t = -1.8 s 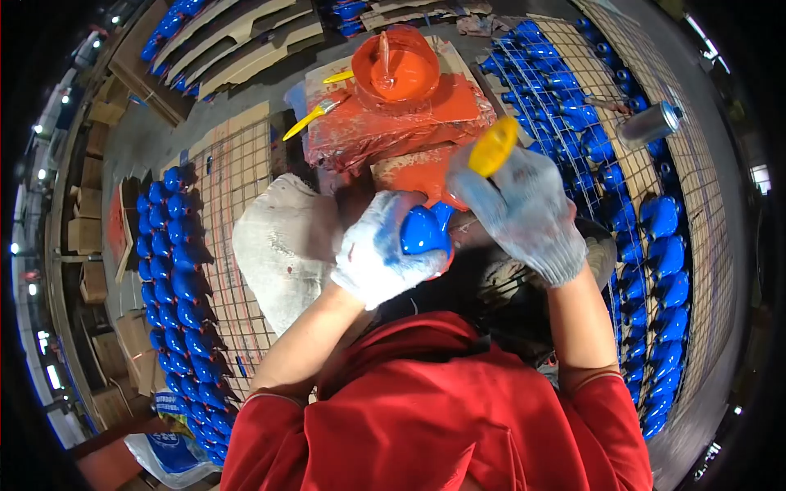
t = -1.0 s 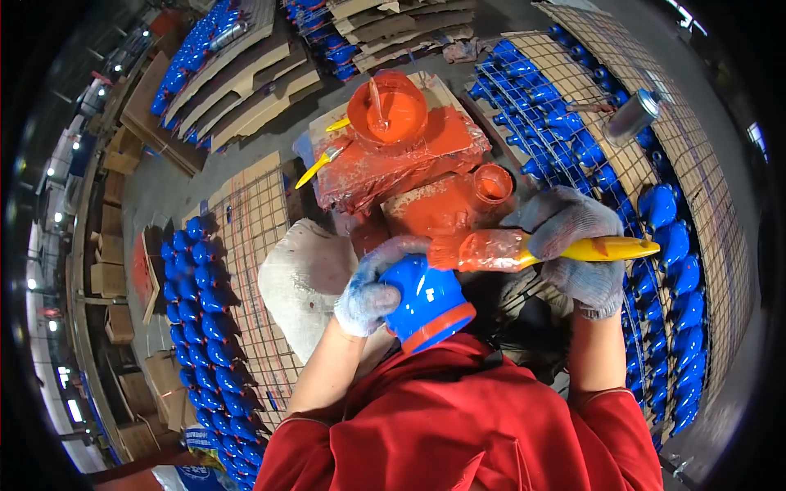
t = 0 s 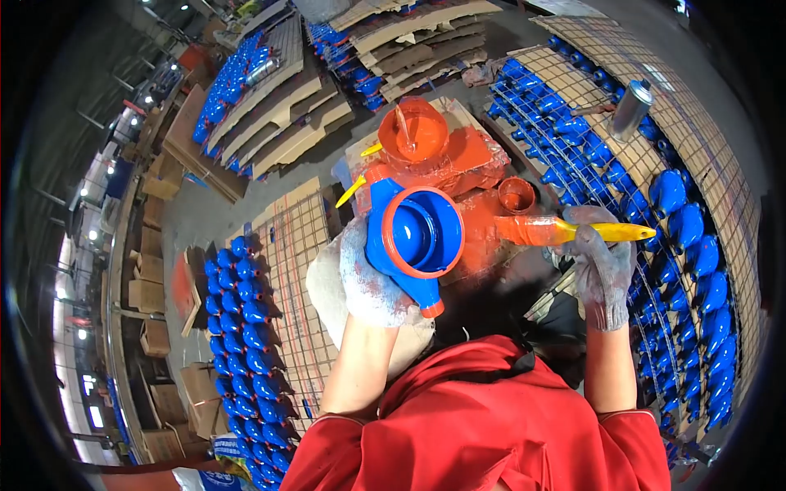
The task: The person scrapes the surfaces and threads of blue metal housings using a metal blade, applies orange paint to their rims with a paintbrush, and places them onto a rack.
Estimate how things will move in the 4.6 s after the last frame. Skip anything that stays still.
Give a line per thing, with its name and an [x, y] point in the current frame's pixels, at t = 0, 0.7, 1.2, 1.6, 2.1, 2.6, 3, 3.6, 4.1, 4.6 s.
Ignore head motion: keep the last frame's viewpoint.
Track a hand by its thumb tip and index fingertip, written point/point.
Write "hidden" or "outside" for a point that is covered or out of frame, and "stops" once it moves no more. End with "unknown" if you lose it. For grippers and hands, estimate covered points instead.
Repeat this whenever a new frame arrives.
blue metal housing: [411, 239] [346, 268] [301, 410] hidden hidden hidden hidden hidden hidden hidden
blue metal housing: [668, 193] [668, 193] [668, 193] [668, 193] [668, 193] [639, 193] [464, 251] [413, 232] [352, 196] [343, 200]
yellow-handled paintbrush: [562, 231] [559, 219] [495, 173] [526, 168] [663, 192] [686, 160] [509, 138] [468, 142] [456, 137] [436, 129]
left hand: [349, 220]/[383, 201] [293, 261]/[327, 235] [306, 399]/[297, 411] [312, 451]/[297, 453] [303, 351]/[281, 346] [314, 280]/[303, 265] [437, 213]/[475, 205] [366, 223]/[409, 207] [312, 201]/[358, 180] [315, 201]/[355, 182]
right hand: [580, 231]/[576, 210] [579, 213]/[572, 197] [485, 176]/[484, 160] [533, 163]/[527, 151] [645, 216]/[644, 194] [667, 167]/[668, 152] [494, 162]/[484, 126] [454, 149]/[445, 134] [465, 119]/[459, 124] [431, 128]/[434, 127]

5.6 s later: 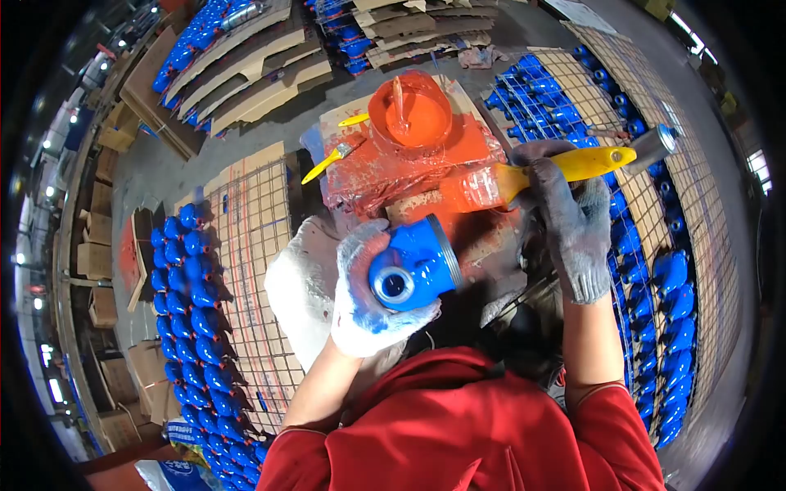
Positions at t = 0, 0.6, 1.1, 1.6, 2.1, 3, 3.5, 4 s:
blue metal housing: [411, 265] [436, 279] [410, 263] [402, 306] [421, 282] [429, 300] [409, 308] [451, 279]
yellow-handled paintbrush: [531, 178] [555, 246] [505, 321] [554, 342] [548, 229] [528, 256] [521, 217] [538, 208]
left hand: [426, 307]/[375, 237] [456, 312]/[412, 249] [396, 270]/[408, 228] [384, 270]/[433, 263] [422, 290]/[406, 239] [426, 301]/[423, 250] [390, 274]/[453, 273] [451, 267]/[449, 241]
right hand: [529, 163]/[519, 152] [533, 249]/[537, 224] [495, 350]/[491, 335] [552, 377]/[555, 367] [540, 244]/[539, 221] [518, 272]/[520, 249] [530, 231]/[528, 206] [529, 215]/[524, 200]

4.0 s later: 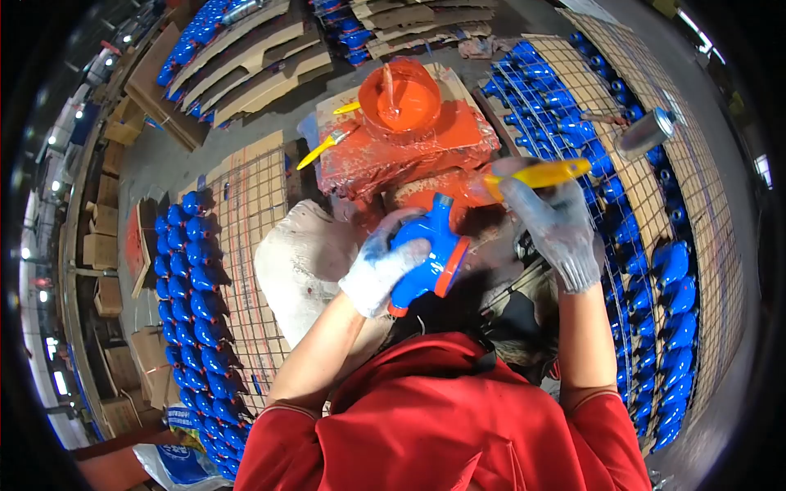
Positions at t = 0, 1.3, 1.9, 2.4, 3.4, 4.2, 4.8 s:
blue metal housing: [426, 255] [417, 299] [370, 251] [416, 278] [231, 293] [247, 402] hidden
yellow-handled paintbrush: [513, 182] [539, 248] [567, 232] [576, 244] [525, 223] [495, 157] [593, 178]
left hand: [422, 241]/[427, 218] [385, 306]/[426, 244] [351, 207]/[404, 196] [349, 215]/[429, 205] [188, 309]/[212, 246] [254, 396]/[238, 401] unknown
right hand: [502, 188]/[500, 174] [536, 273]/[543, 247] [576, 239]/[577, 214] [578, 246]/[583, 223] [517, 222]/[522, 200] [465, 163]/[472, 150] unknown

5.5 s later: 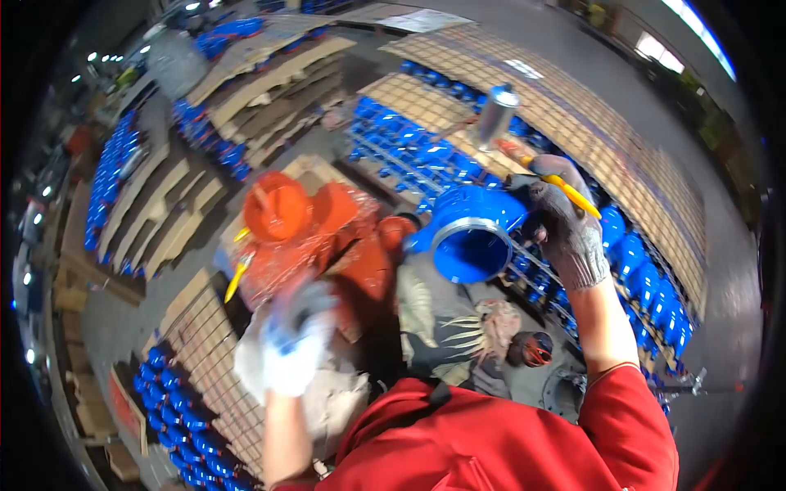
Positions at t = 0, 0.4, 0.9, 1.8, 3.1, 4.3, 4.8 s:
blue metal housing: [470, 232] [267, 296] [265, 311] [348, 296] [218, 315] [332, 227] [297, 233]
yellow-handled paintbrush: [547, 177] [340, 216] [322, 235] [380, 206] [294, 204] [334, 249] [334, 249]
left hand: [315, 319]/[300, 285] [236, 337]/[227, 298] [238, 359]/[212, 317] [344, 350]/[268, 280] [199, 312]/[224, 290] [288, 203]/[360, 198] [248, 213]/[314, 188]
right hand: [536, 183]/[534, 160] [317, 228]/[308, 214] [300, 246]/[289, 236] [373, 213]/[359, 203] [276, 206]/[278, 206] [468, 185]/[478, 154] [488, 100]/[516, 81]

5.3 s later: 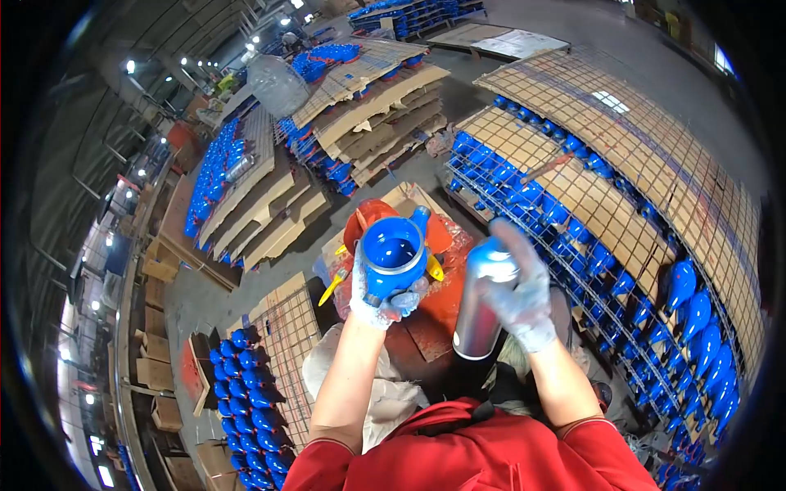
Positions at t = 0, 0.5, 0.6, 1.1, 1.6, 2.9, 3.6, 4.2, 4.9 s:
blue metal housing: [394, 255] [382, 272] [381, 271] [392, 266] [360, 287] [312, 309] [333, 313] [344, 321] [324, 301]
yellow-handled paintbrush: [432, 265] [432, 265] [432, 265] [432, 265] [432, 265] [400, 233] [433, 244] [465, 250] [447, 241]
silver spray paint can: [484, 298] [437, 325] [438, 325] [451, 316] [613, 185] [618, 201] stops
left hand: [365, 231]/[417, 218] [352, 252]/[391, 235] [352, 251]/[389, 236] [352, 251]/[394, 239] [324, 278]/[369, 264] [281, 311]/[317, 294] [310, 318]/[331, 298] [317, 325]/[334, 301] [293, 303]/[323, 282]
right hand: [481, 282]/[498, 224] [405, 322]/[409, 272] [406, 321]/[411, 271] [425, 302]/[434, 250] [604, 174]/[631, 143] [384, 236]/[386, 232] [426, 243]/[419, 240] [454, 252]/[448, 248] [444, 252]/[435, 236]

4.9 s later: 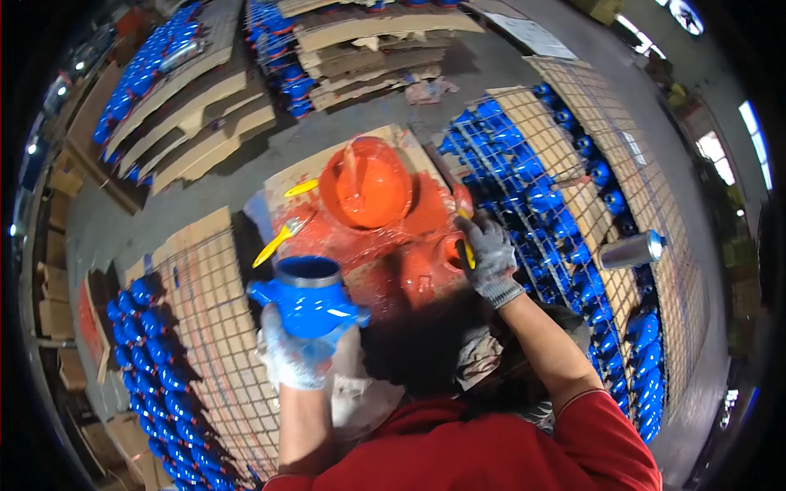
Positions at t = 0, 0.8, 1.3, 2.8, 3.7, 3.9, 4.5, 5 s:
blue metal housing: [308, 301] [397, 278] [561, 350] [535, 375] [495, 383] [505, 378] [509, 364] [505, 365]
yellow-handled paintbrush: [465, 227] [546, 166] stops
long flat metal blade: hidden hidden hidden hidden [564, 348] [546, 319] [557, 311] [548, 312]
left hand: [257, 305]/[302, 262] [365, 281]/[391, 258] [543, 384]/[540, 332] [524, 395]/[528, 377] [489, 399]/[489, 385] [503, 390]/[497, 382] [514, 406]/[507, 370] [512, 407]/[502, 365]
right hand: [463, 243]/[461, 220] [505, 277]/[500, 251] [598, 351]/[579, 331] [572, 459]/[577, 456] [572, 404]/[573, 375] [559, 391]/[566, 361] [566, 383]/[572, 354] [561, 382]/[564, 355]

